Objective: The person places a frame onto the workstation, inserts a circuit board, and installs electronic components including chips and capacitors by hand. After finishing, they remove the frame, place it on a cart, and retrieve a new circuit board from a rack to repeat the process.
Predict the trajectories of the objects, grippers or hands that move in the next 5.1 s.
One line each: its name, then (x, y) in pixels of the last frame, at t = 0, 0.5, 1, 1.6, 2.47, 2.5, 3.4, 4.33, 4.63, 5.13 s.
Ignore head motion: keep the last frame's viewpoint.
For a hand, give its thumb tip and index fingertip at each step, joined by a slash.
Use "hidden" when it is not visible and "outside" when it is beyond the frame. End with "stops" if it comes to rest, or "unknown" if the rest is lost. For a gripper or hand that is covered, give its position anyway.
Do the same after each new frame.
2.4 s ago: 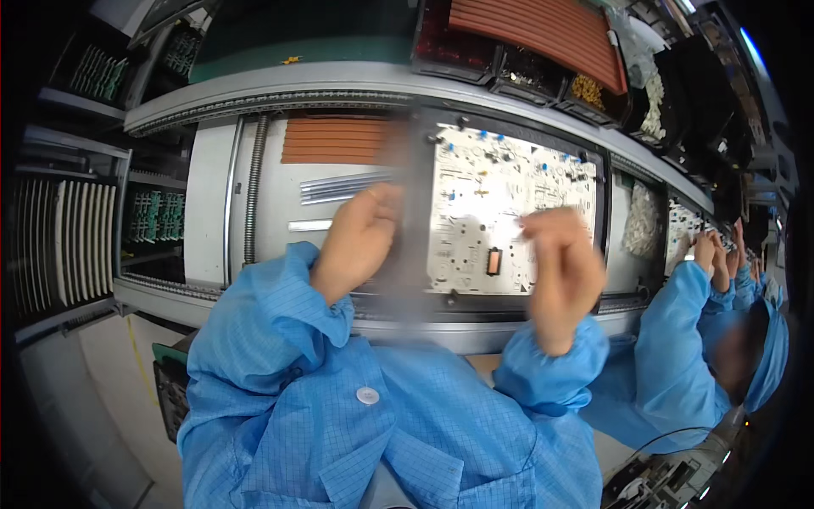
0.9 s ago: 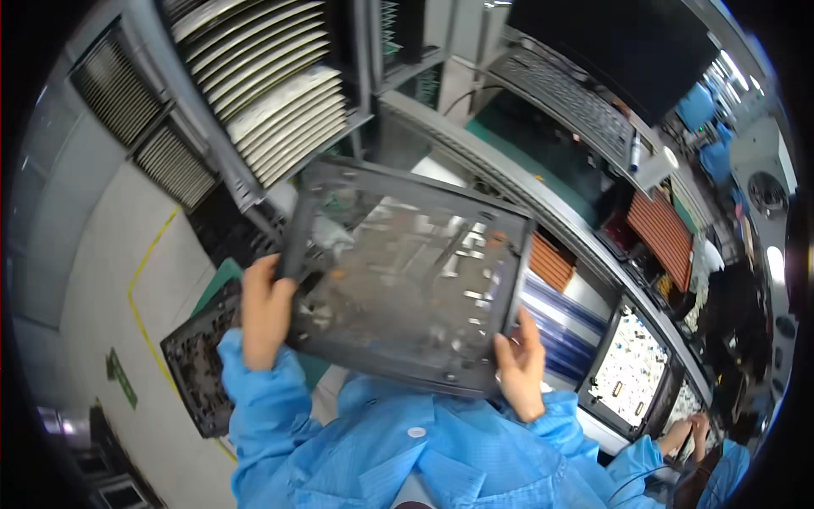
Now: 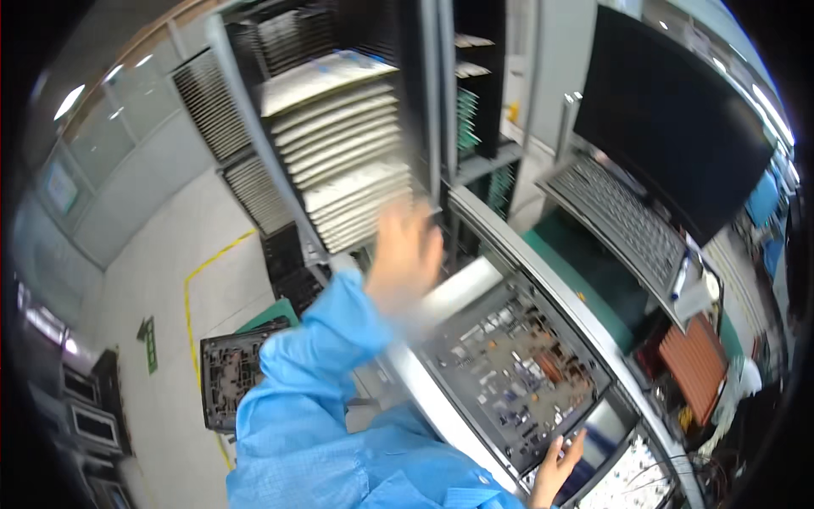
white circuit board: (324, 76) (324, 84) (527, 354) (534, 364) (517, 373) stops
left hand: (432, 236)/(423, 205) (259, 114)/(262, 103) (459, 446)/(494, 417) (532, 287)/(545, 279) (522, 297)/(532, 282) (524, 297)/(532, 283) (506, 288)/(512, 285) (446, 362)/(459, 355) (438, 360)/(450, 363) (596, 243)/(601, 228)
right hand: (559, 442)/(580, 430) (559, 408)/(582, 377) (601, 374)/(613, 329) (596, 381)/(614, 362) (598, 371)/(602, 360) (598, 369)/(601, 359) (531, 460)/(551, 455) (523, 469)/(530, 460) (529, 460)/(527, 448) (621, 270)/(631, 263)

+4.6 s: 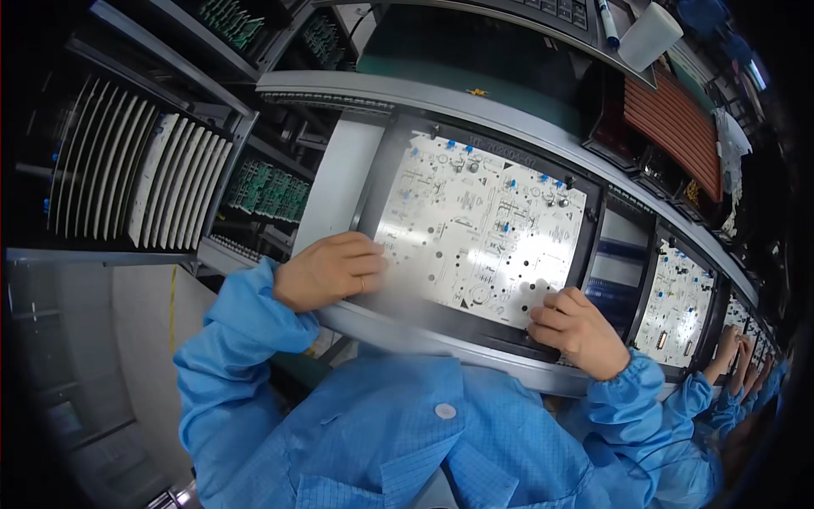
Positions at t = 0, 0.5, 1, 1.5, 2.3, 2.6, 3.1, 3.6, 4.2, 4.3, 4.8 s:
black and copper chip component: hidden hidden (538, 104) (608, 315) (584, 318) (544, 306) (537, 300) (534, 298) stops
left hand: (361, 282)/(376, 276) (482, 29)/(478, 10) (487, 71)/(495, 55) (418, 289)/(437, 270) (428, 285)/(441, 269) (412, 284)/(426, 249) (379, 253)/(386, 233) (374, 252)/(383, 235) (396, 236)/(418, 215) (439, 234)/(470, 213) (678, 118)/(677, 112)
right hand: (548, 339)/(537, 327) (534, 48)/(543, 37) (544, 111)/(546, 95) (623, 318)/(614, 298) (579, 326)/(581, 300) (552, 322)/(554, 303) (539, 318)/(543, 305) (535, 318)/(540, 305) (650, 198)/(651, 177) (643, 181)/(644, 163) (625, 177)/(620, 164)

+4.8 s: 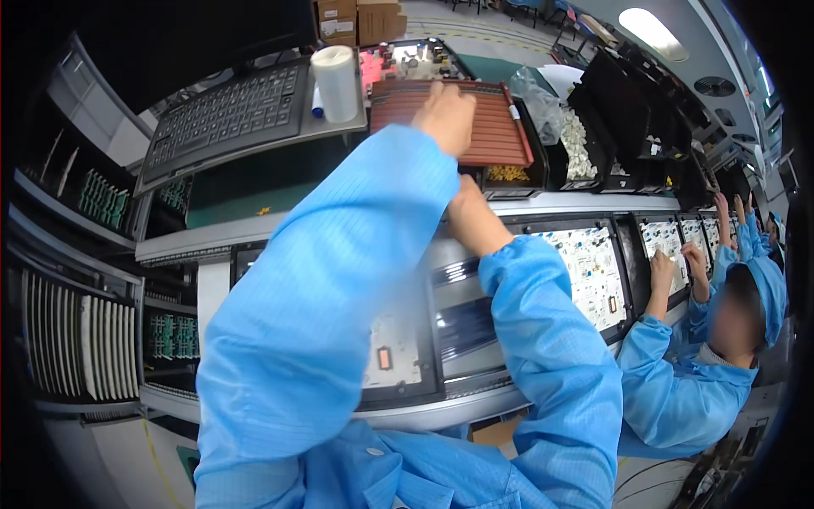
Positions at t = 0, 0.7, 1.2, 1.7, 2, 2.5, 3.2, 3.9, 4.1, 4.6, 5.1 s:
small black capacitor: hidden hidden hidden hidden (341, 275) (352, 275) (355, 275) (360, 275) stops
left hand: (465, 119)/(465, 112) (457, 84)/(460, 77) (470, 89)/(472, 84) (420, 210)/(430, 196) (332, 285)/(340, 270) (343, 284)/(346, 270) (347, 283)/(352, 269) (354, 283)/(357, 269) stops
right hand: (445, 204)/(435, 195) (452, 208)/(444, 200) (468, 237)/(458, 223) (448, 337)/(447, 329) (431, 344)/(430, 335) (443, 331)/(447, 325) stops

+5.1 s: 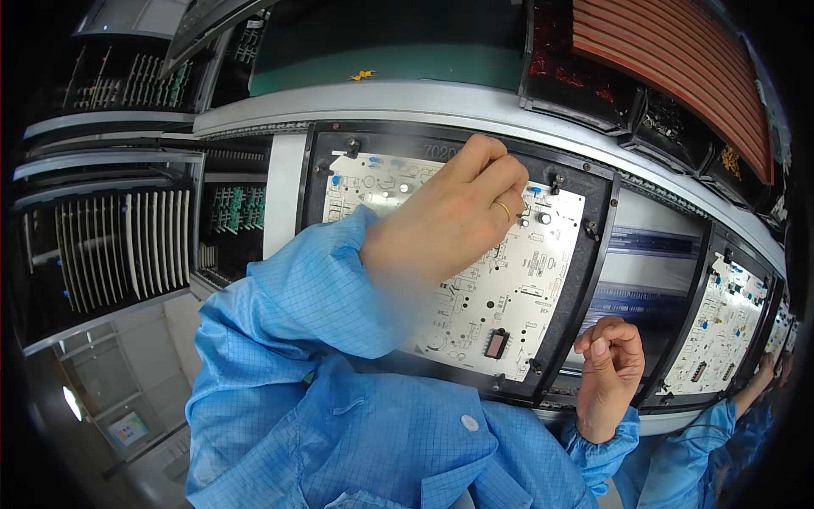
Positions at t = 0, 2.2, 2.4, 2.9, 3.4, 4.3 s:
left hand: (504, 216)/(510, 203) (494, 234)/(527, 217) (489, 259)/(514, 229) (627, 1)/outside outside (685, 52)/(700, 37)
right hand: (594, 341)/(601, 336) (598, 343)/(611, 342) (586, 345)/(603, 342) (568, 345)/(577, 340) (561, 354)/(567, 353) (581, 314)/(585, 302)

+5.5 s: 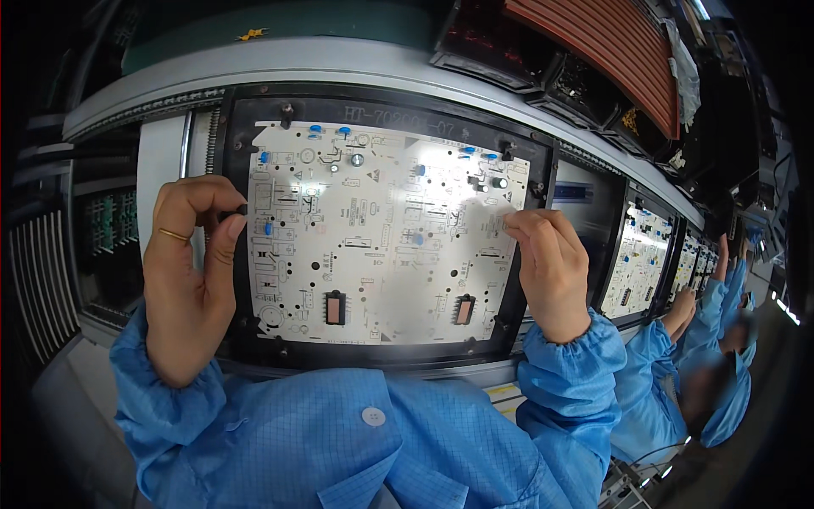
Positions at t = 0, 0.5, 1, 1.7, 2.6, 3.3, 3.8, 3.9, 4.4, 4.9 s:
stack of black carrier frames: hidden hidden outside outside (287, 496) outside outside outside (212, 471) (210, 496)
left hand: (232, 219)/(231, 205) (246, 217)/(245, 201) (389, 152)/(379, 134) (367, 201)/(353, 190) (306, 484)/(311, 480) (300, 504)/(296, 499) outside outside (262, 493)/(256, 485) (202, 487)/(186, 480)
right hand: (523, 229)/(521, 222) (523, 232)/(522, 222) (577, 108)/(590, 87) unknown

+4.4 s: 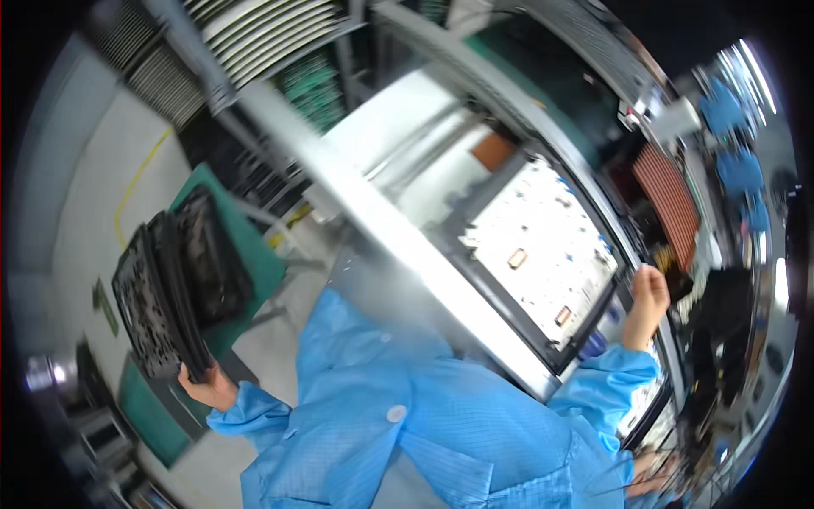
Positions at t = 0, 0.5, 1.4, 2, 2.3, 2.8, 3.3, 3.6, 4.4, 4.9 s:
small black capacitor: hidden hidden (527, 234) (534, 166) (529, 168) (529, 170) (526, 170) (519, 182) (553, 203) (553, 206)
stack of black carrier frames: (159, 299) (267, 249) hidden hidden hidden hidden hidden hidden hidden hidden
left hand: (178, 366)/(178, 355) (246, 245)/(243, 221) (521, 238)/(529, 230) (530, 164)/(536, 166) (527, 166)/(529, 169) (525, 167)/(528, 169) (521, 166)/(527, 169) (512, 181)/(519, 180) (539, 201)/(553, 198) (538, 202)/(555, 198)
right hand: (645, 268)/(641, 269) (611, 316)/(604, 317) (602, 353)/(605, 343) (568, 264)/(568, 253) (566, 256)/(571, 246) (562, 263)/(571, 246) (566, 267)/(569, 244) (631, 237)/(641, 216) (620, 216)/(627, 199) (622, 218)/(626, 202)

